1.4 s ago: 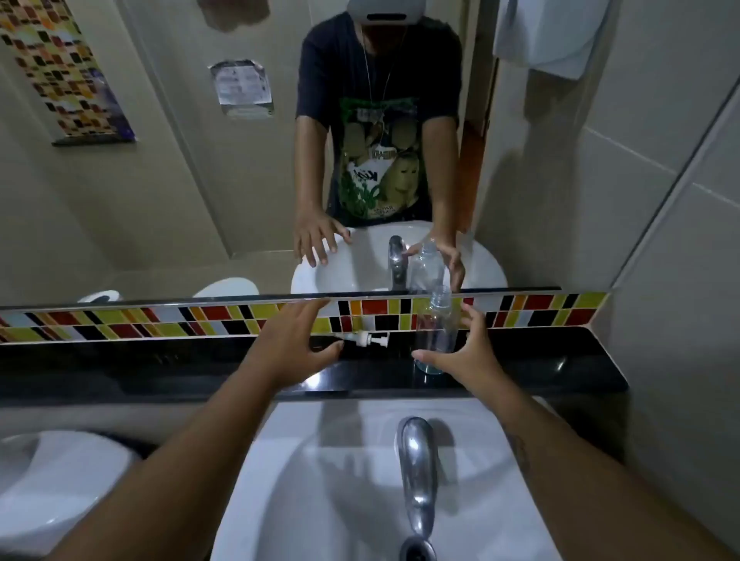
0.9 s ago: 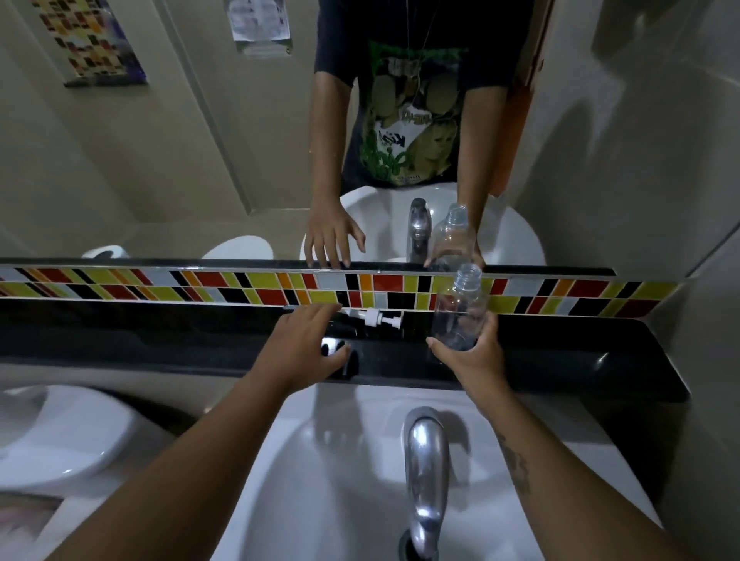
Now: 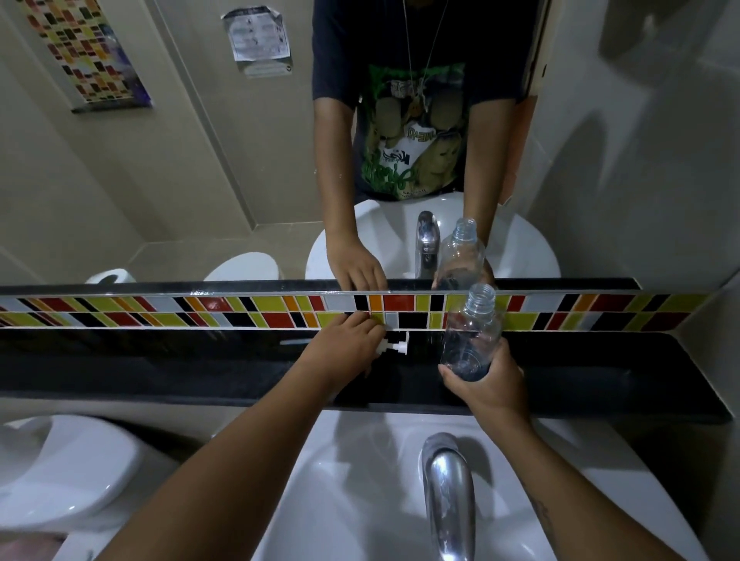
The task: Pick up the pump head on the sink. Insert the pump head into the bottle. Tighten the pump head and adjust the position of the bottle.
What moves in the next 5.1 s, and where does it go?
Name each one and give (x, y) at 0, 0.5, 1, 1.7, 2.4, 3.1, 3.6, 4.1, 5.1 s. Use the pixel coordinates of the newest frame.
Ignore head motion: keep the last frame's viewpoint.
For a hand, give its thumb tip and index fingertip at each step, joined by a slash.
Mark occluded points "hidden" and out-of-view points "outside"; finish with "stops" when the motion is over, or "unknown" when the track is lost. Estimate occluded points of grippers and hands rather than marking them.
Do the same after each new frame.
white pump head with tube: (385, 346) (366, 276) (382, 176) (412, 169) (480, 246) (483, 281) (482, 285) stops
left hand: (376, 349)/(385, 320) (371, 289)/(368, 271) (399, 185)/(384, 175) (437, 172)/(410, 162) (488, 259)/(483, 242) (486, 299)/(479, 275) (487, 301)/(477, 279) (499, 297)/(489, 277) (474, 308)/(469, 283)
right hand: (438, 369)/(475, 346) (438, 371)/(473, 346) (439, 372)/(474, 345) (442, 372)/(474, 346) (440, 370)/(476, 338) (437, 369)/(472, 339) (436, 369)/(474, 340) (433, 369)/(477, 331) (436, 370)/(471, 337)

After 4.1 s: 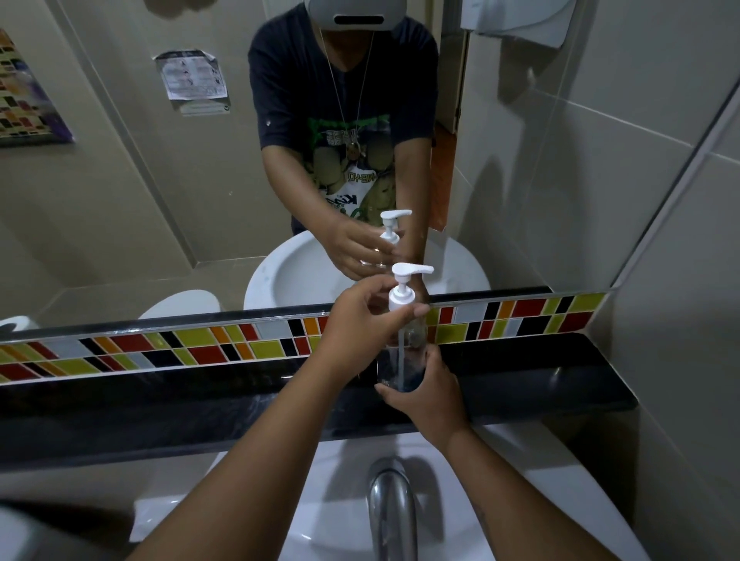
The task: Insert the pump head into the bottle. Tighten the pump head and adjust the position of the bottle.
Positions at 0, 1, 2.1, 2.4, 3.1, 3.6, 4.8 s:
left hand: (422, 306)/(413, 288) (401, 320)/(395, 296) (416, 309)/(398, 292) (415, 311)/(398, 288) (410, 308)/(391, 294) (405, 309)/(392, 290) (409, 381)/(380, 342)
right hand: (371, 387)/(413, 346) (374, 388)/(409, 352) (373, 390)/(406, 350) (372, 390)/(407, 351) (367, 384)/(407, 348) (367, 385)/(407, 347) (387, 291)/(373, 263)

